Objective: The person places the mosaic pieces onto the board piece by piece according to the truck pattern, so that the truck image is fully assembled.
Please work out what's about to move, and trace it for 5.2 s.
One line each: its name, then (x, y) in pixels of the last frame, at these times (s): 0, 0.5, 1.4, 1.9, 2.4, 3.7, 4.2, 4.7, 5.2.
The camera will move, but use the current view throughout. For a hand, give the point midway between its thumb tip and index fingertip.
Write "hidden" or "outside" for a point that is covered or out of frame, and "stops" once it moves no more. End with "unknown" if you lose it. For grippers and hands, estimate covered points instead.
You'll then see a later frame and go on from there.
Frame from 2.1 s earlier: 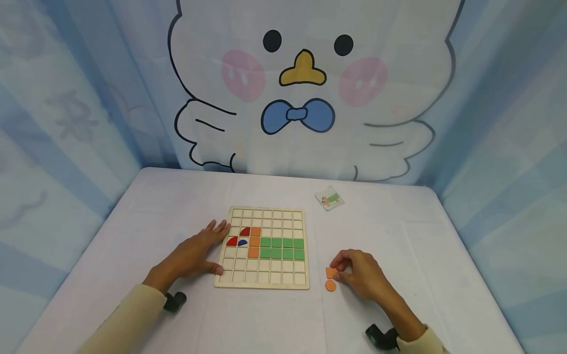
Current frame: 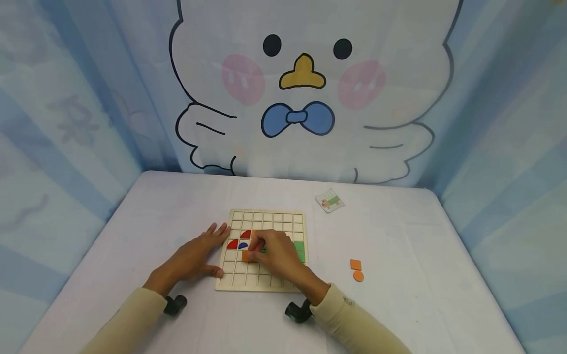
orange square tile: (356, 265) (356, 265) (356, 265) (356, 265) hidden (346, 265) (322, 257) (297, 255) (272, 257)
right hand: (251, 252) (246, 251) (268, 257) (300, 257) (334, 254) (344, 259) (324, 254) (296, 252) (272, 257)

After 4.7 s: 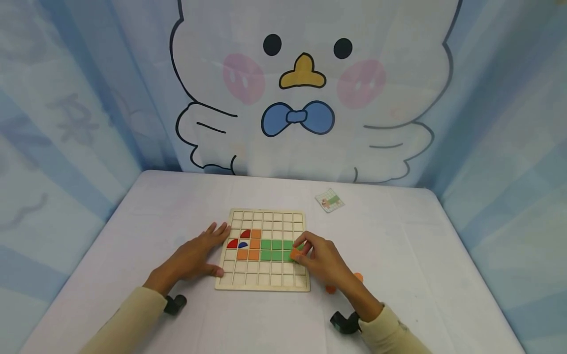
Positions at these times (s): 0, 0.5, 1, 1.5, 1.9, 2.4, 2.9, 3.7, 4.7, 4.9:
orange square tile: (297, 255) (272, 256) (254, 259) (240, 255) (231, 254) stops
right hand: (295, 252) (272, 256) (254, 257) (240, 253) (234, 251) (232, 251) (246, 250) (306, 257) (330, 285) (325, 283)

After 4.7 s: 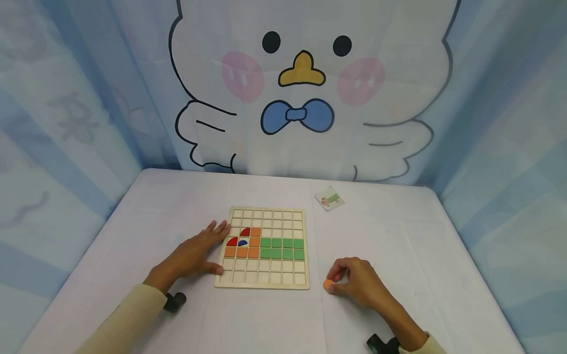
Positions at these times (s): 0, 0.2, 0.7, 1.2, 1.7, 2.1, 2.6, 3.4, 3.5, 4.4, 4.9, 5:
orange round tile: (329, 285) (325, 284) (302, 273) (268, 265) (245, 260) (239, 262) stops
orange round tile: (357, 275) (357, 275) (357, 275) (357, 275) (357, 275) (357, 275) (357, 275) (357, 275) (357, 275) (354, 273) (338, 274) (332, 273)
right hand: (329, 283) (325, 281) (302, 270) (269, 261) (245, 256) (242, 257) (243, 259) (289, 255) (299, 256) (351, 268) (338, 271) (332, 270)

